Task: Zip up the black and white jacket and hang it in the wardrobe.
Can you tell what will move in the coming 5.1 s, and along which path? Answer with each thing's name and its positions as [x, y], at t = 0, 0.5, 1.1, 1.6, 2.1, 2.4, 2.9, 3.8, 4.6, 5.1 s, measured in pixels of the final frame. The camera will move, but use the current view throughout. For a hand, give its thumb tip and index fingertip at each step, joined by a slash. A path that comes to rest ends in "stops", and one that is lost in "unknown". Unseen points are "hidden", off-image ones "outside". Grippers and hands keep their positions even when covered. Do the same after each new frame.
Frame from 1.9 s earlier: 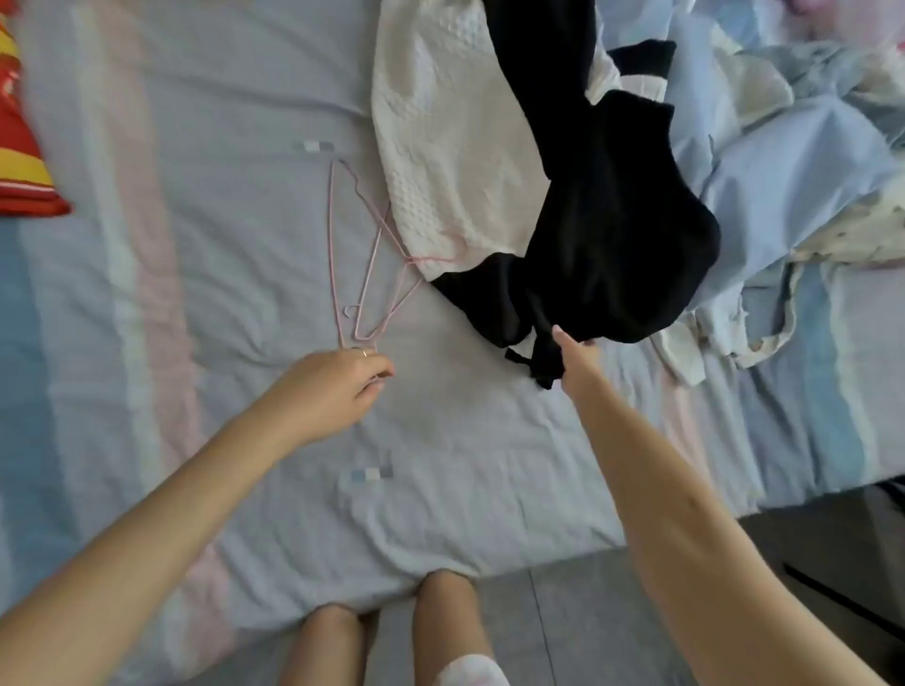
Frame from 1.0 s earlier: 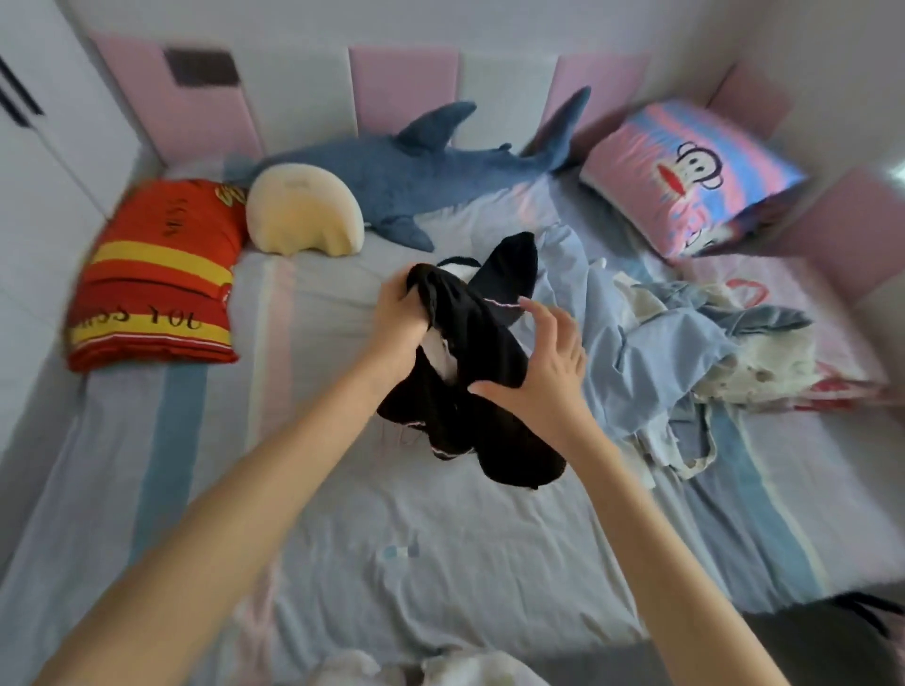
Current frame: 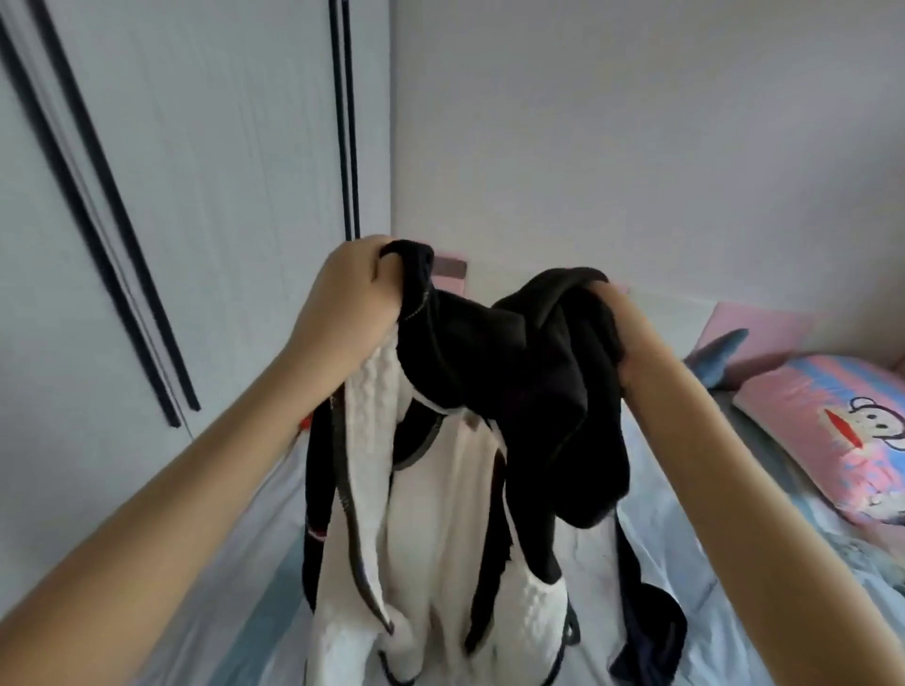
black and white zip jacket: [460, 467] [392, 553] [386, 597] [375, 612] [379, 620] [383, 630] [385, 611] [384, 624] [380, 634] [383, 632]
left hand: [389, 252]/[389, 287] [399, 450]/[389, 439] outside [296, 676]/[305, 656] outside outside [371, 667]/outside outside outside outside
right hand: [572, 282]/[560, 292] [455, 416]/[477, 390] outside [455, 678]/[447, 683] outside outside [404, 671]/[405, 658] outside outside outside

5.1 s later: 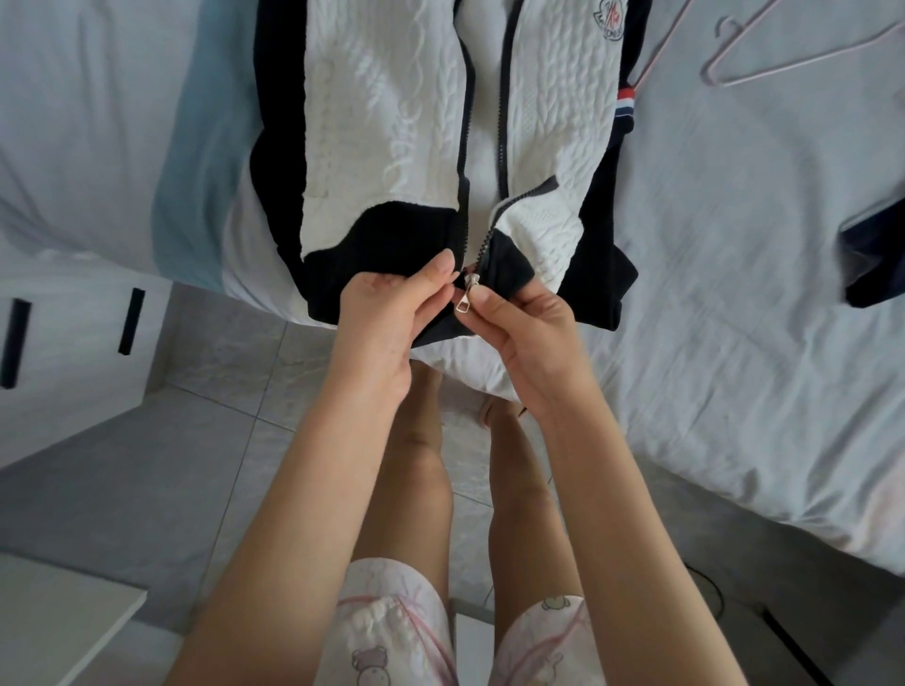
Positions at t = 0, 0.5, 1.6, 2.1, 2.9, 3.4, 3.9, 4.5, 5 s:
black and white zip jacket: [452, 134] [458, 136] [450, 142] [446, 141] [428, 152] [404, 129] [383, 124] [405, 75] [430, 76]
left hand: [448, 257]/[448, 260] [464, 250]/[462, 256] [459, 255]/[460, 279] [443, 238]/[435, 264] [379, 288]/[366, 290] [378, 295]/[366, 285] [292, 334]/[265, 333] [374, 239]/[345, 241] [404, 217]/[369, 204]
right hand: [473, 294]/[470, 280] [478, 281]/[473, 264] [475, 264]/[472, 256] [472, 236]/[452, 264] [411, 274]/[410, 273] [398, 240]/[401, 242] [374, 206]/[377, 209] [399, 183]/[408, 184] [491, 131]/[489, 140]

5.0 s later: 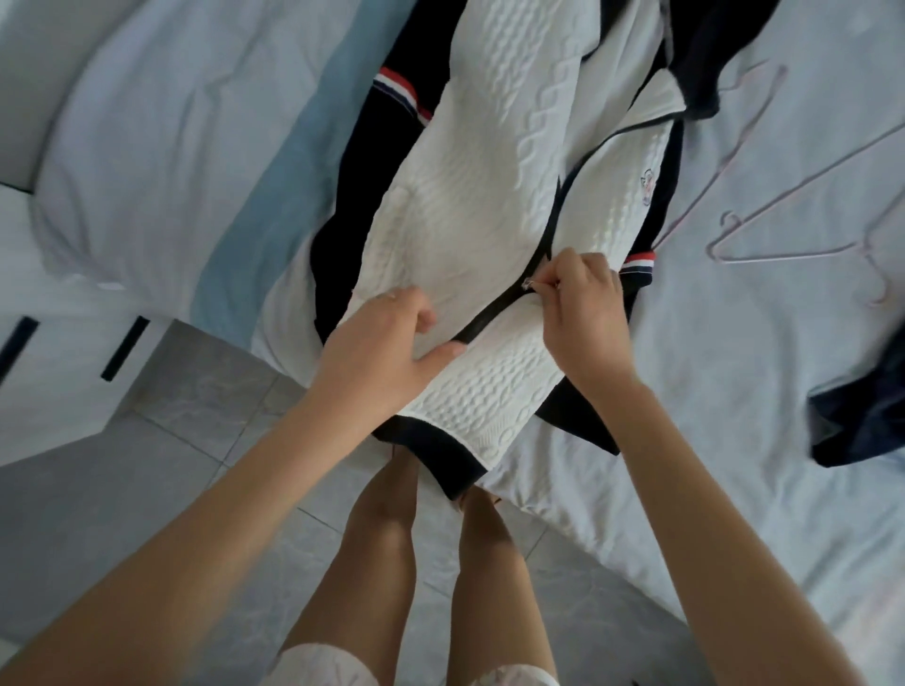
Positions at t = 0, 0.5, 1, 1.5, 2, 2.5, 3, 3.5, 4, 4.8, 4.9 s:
black and white zip jacket: [509, 233] [517, 217] [510, 203] [517, 219] [509, 235] [512, 221] [511, 240] [545, 332] hidden hidden hidden
left hand: [467, 343]/[434, 322] [491, 293]/[479, 295] [436, 263]/[425, 262] [566, 262]/[526, 255] [490, 287]/[446, 314] [474, 287]/[432, 315] [449, 349]/[420, 357] [593, 381]/[596, 374] unknown
right hand: [547, 280]/[544, 287] [551, 241]/[554, 239] [588, 155]/[579, 148] [553, 278]/[546, 264] [607, 181]/[609, 189] [563, 199]/[563, 205] [614, 201]/[612, 183] [622, 577]/[626, 526] unknown

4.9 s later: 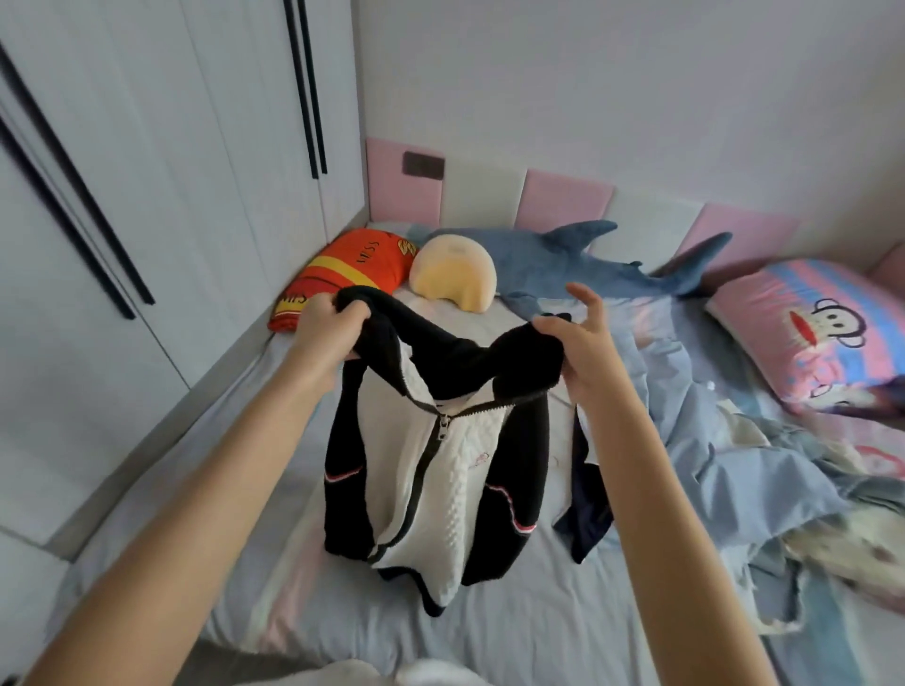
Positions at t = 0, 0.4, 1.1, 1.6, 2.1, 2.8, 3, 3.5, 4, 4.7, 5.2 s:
black and white zip jacket: [438, 431] [438, 419] [414, 470] [413, 490] [411, 498] [397, 519] [398, 510] [388, 484] [369, 491] [389, 450] [411, 424]
pink wire hanger: [427, 424] [427, 424] [427, 424] [427, 424] [427, 424] [427, 424] [427, 424] [427, 424] [401, 441] [454, 302] [448, 328]
left hand: [360, 310]/[368, 307] [362, 315]/[371, 266] [331, 419]/[330, 392] [308, 390]/[329, 394] [318, 417]/[316, 409] [328, 482]/[318, 466] [330, 450]/[330, 452] [335, 432]/[333, 432] [314, 456]/[314, 457] [368, 411]/[352, 405] [363, 316]/[360, 306]
right hand: [532, 320]/[557, 291] [543, 386]/[565, 369] [527, 454]/[515, 422] [531, 445]/[521, 400] [526, 450]/[508, 418] [503, 466]/[505, 482] [503, 464]/[499, 468] [435, 438]/[433, 429] [389, 459]/[383, 454] [482, 308]/[472, 293] [489, 327]/[475, 343]

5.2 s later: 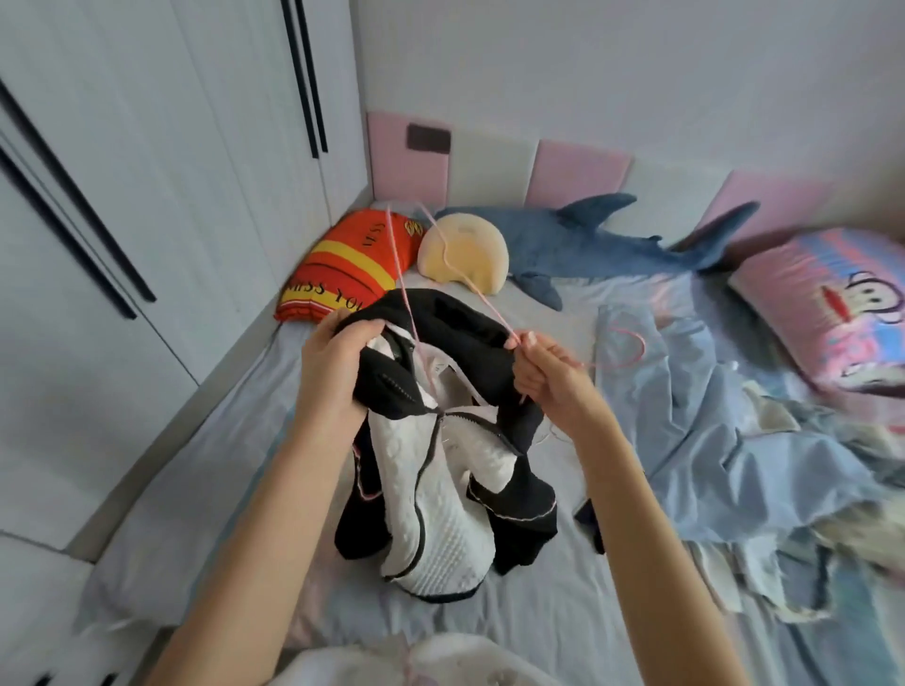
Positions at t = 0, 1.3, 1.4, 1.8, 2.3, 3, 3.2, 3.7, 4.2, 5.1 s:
black and white zip jacket: [438, 446] [457, 513] [454, 504] [422, 479] [380, 457] [376, 485] [376, 490] [369, 478] [214, 424] [442, 480]
pink wire hanger: [474, 332] [508, 375] [502, 369] [432, 329] [421, 306] [431, 338] [430, 343] [473, 324] [304, 292] [589, 482]
left hand: [380, 325]/[377, 315] [402, 344]/[385, 356] [396, 331]/[379, 345] [299, 373]/[296, 357] [353, 410]/[371, 400] [325, 510]/[354, 473] [238, 406]/[257, 382] [262, 345]/[265, 323] [46, 182]/[67, 182] [460, 516]/[470, 505]
right hand: [519, 330]/[505, 349] [499, 375]/[500, 407] [489, 371]/[495, 403] [408, 320]/[394, 345] [397, 300]/[387, 309] [386, 320]/[386, 342] [386, 338]/[383, 357] [417, 315]/[417, 340] [248, 243]/[234, 264] [550, 504]/[575, 496]

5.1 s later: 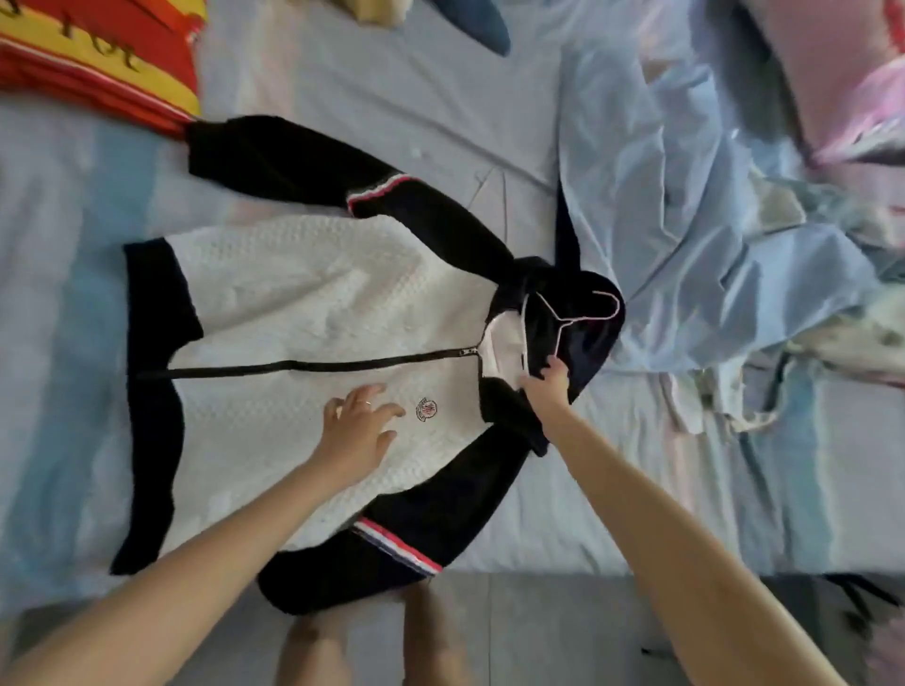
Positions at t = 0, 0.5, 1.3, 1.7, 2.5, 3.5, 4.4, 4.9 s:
black and white zip jacket: [353, 365] [343, 351] [304, 335] [312, 334] [309, 326] [312, 377] [361, 360] [373, 365]
left hand: [389, 423]/[401, 402] [200, 280]/[146, 274] [159, 251]/[135, 259] [155, 223]/[160, 227] [167, 399]/[143, 394] [171, 508]/[147, 466] [408, 457]/[425, 423] [420, 410]/[427, 396]
right hand: [513, 379]/[543, 359] [344, 248]/[338, 215] [240, 310]/[215, 282] [224, 237]/[224, 197] [283, 415]/[255, 392] [382, 584]/[389, 591] [553, 378]/[559, 366] [546, 312]/[538, 333]

